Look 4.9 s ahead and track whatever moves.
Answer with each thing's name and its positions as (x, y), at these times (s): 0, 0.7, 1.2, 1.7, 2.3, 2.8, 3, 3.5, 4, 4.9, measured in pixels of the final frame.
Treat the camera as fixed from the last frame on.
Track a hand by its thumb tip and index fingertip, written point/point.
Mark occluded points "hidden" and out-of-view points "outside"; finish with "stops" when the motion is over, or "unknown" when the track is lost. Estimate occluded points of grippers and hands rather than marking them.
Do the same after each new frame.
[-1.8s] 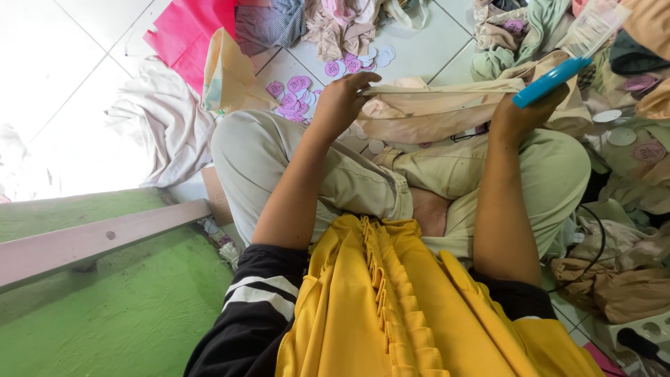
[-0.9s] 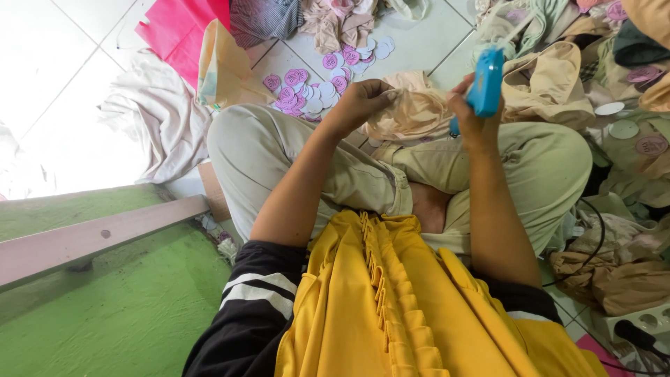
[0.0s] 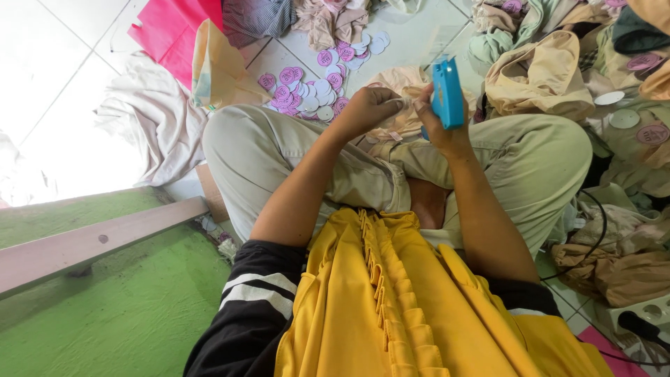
blue tagging gun: (448, 94) (455, 94) (438, 101) (446, 97) (449, 92) (453, 92) (452, 91) (453, 91) (444, 94) (467, 92)
left hand: (394, 106)/(400, 108) (393, 104)/(397, 109) (399, 112)/(399, 116) (393, 106)/(393, 101) (396, 111)/(400, 108) (384, 102)/(392, 96) (386, 91)/(393, 96) (378, 82)/(386, 85) (376, 81)/(381, 85) (399, 100)/(395, 98)
right hand: (417, 101)/(425, 95) (423, 102)/(427, 99) (409, 107)/(413, 103) (417, 105)/(422, 103) (412, 115)/(424, 99) (417, 110)/(432, 93) (424, 113)/(428, 94) (428, 105)/(435, 89) (419, 110)/(427, 92) (443, 101)/(448, 86)

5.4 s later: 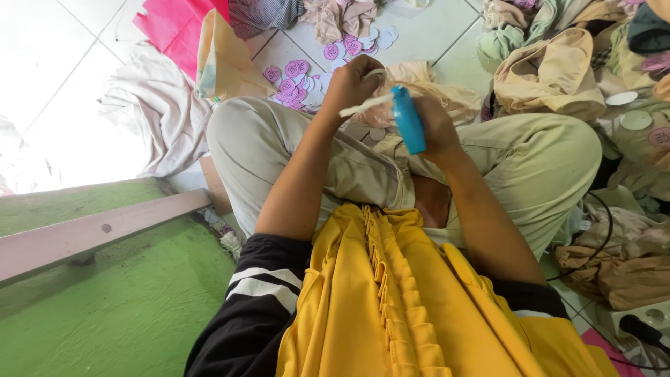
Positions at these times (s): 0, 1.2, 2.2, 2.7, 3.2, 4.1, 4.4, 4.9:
blue tagging gun: (408, 120) (408, 117) (421, 106) (428, 102) (429, 102) (406, 113) (412, 108) (416, 110)
beige underwear: (424, 96) (426, 96) (404, 104) (390, 98) (391, 98) (411, 97) (429, 96) (427, 97)
round purple and white tag: hidden hidden hidden hidden hidden (365, 54) (392, 69) (389, 63)
left hand: (379, 79)/(379, 74) (378, 79)/(382, 73) (381, 92)/(388, 78) (326, 71)/(327, 70) (335, 76)/(330, 65) (370, 65)/(374, 48) (390, 71)/(403, 75) (391, 62)/(391, 70)
right hand: (403, 123)/(401, 104) (398, 128)/(399, 107) (396, 115)/(409, 87) (400, 107)/(417, 88) (402, 108)/(414, 89) (388, 124)/(393, 99) (394, 118)/(400, 91) (397, 118)/(406, 93)

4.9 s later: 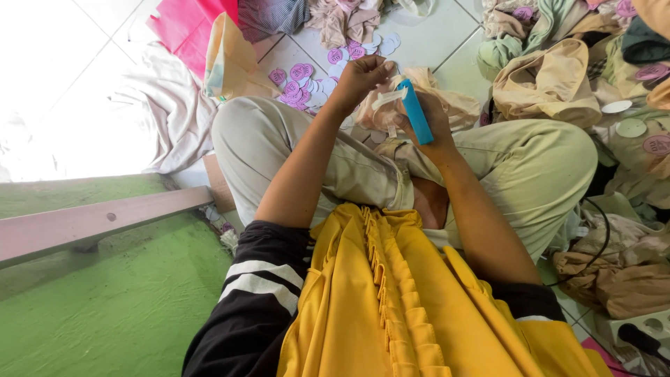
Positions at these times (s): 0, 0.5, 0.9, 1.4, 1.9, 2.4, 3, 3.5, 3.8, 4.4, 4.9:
blue tagging gun: (416, 112) (418, 107) (418, 108) (419, 107) (427, 103) (431, 104) (429, 103) (450, 97) (441, 98) outside outside
beige underwear: (427, 99) (428, 102) (428, 103) (428, 104) (421, 108) (417, 110) (412, 108) (397, 97) (403, 109) (529, 53) outside
round purple and white tag: (390, 66) (396, 66) (394, 66) (394, 68) (401, 74) (400, 76) (400, 74) (380, 57) (411, 81) hidden hidden
left hand: (392, 66)/(392, 73) (396, 74)/(392, 61) (394, 74)/(386, 66) (396, 78)/(393, 64) (402, 93)/(405, 72) (402, 91)/(401, 68) (398, 89)/(396, 66) (382, 62)/(383, 51) (405, 90)/(400, 83) (389, 72)/(392, 70) (382, 79)/(389, 74)
right hand: (397, 119)/(407, 96) (399, 117)/(408, 92) (398, 116)/(409, 90) (398, 117)/(409, 92) (405, 112)/(407, 95) (412, 111)/(411, 104) (412, 109)/(409, 110) (424, 105)/(428, 89) (410, 117)/(413, 96) (622, 74)/(628, 61) outside

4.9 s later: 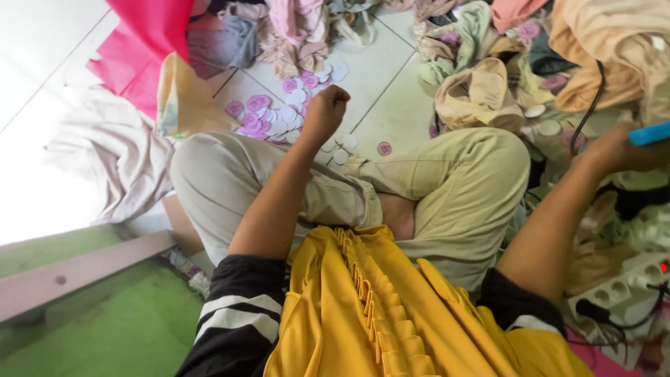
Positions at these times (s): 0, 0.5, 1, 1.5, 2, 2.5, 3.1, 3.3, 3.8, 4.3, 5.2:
blue tagging gun: (650, 134) (399, 47) outside outside (437, 4) (485, 17) (485, 19) (478, 20) (495, 33) (503, 100) (496, 82)
light pink underwear: (293, 17) (293, 17) (299, 1) outside (372, 74) (394, 42) (391, 60) (389, 53) (404, 48) (397, 82) (387, 97)
left hand: (340, 104)/(346, 99) (325, 98)/(333, 90) (300, 72)/(299, 62) (300, 69)/(301, 59) (339, 77)/(349, 94) (368, 121)/(361, 109) (362, 94)/(331, 72) (359, 92)/(335, 62) (344, 89)/(341, 80) (317, 69)/(316, 66) (327, 63)/(326, 52)
right hand: (641, 124)/(646, 133) (380, 66)/(386, 49) (307, 19)/outside outside (407, 23)/outside (458, 29)/outside (466, 22)/outside (457, 19)/outside (479, 32)/outside (480, 89)/(488, 76) (475, 87)/(486, 78)

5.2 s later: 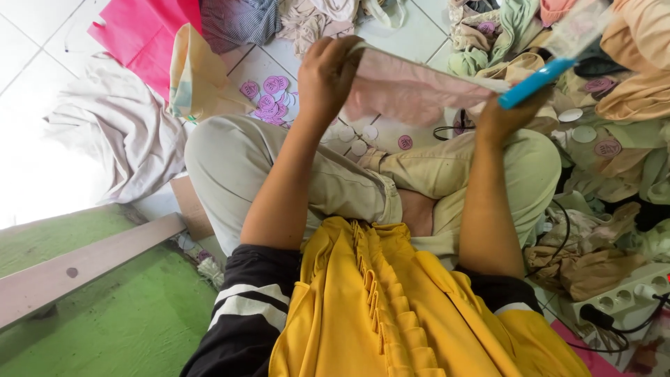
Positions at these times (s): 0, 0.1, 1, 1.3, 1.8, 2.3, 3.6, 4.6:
blue tagging gun: (535, 83) (549, 81) (395, 124) (394, 124) (395, 120) (400, 119) (397, 120) (393, 124)
light pink underwear: (414, 90) (417, 92) (411, 102) (413, 102) (421, 103) (429, 102) (407, 107) (421, 109)
left hand: (362, 53)/(361, 41) (355, 52)/(352, 41) (362, 72)/(368, 81) (370, 76)/(372, 79) (383, 86)/(380, 73) (384, 90)/(384, 79) (289, 114)/(283, 105) (365, 87)/(363, 81)
right hand: (510, 87)/(524, 78) (526, 82)/(535, 80) (381, 133)/(386, 110) (379, 131)/(385, 106) (377, 127)/(387, 105) (381, 125)/(392, 102) (374, 126)/(386, 105) (374, 136)/(380, 109)

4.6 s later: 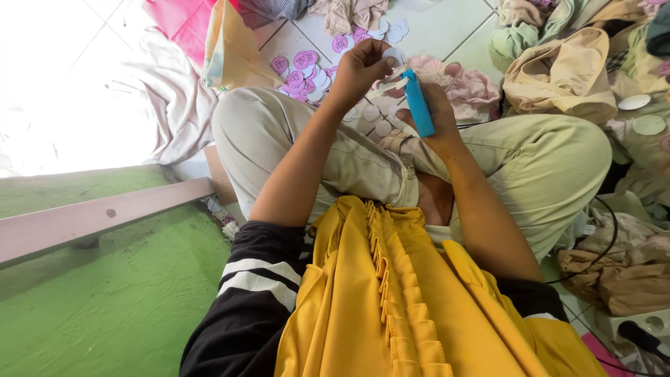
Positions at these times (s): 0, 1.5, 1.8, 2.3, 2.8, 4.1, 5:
blue tagging gun: (419, 104) (432, 99) (433, 97) (440, 98) (451, 90) (605, 34) outside
light pink underwear: (450, 88) (460, 87) (462, 87) (423, 71) (467, 87) (483, 53) outside
round purple and white tag: (393, 58) (402, 68) (402, 63) (362, 33) (411, 62) (473, 47) outside
left hand: (392, 64)/(391, 57) (402, 83)/(401, 61) (402, 78)/(401, 60) (362, 43)/(362, 30) (403, 72)/(409, 44) (438, 96)/(439, 89) (430, 100)/(426, 103)
right hand: (397, 116)/(406, 87) (412, 105)/(415, 101) (414, 103)/(415, 100) (419, 103)/(418, 95) (423, 104)/(437, 65) (557, 39)/(578, 16) outside

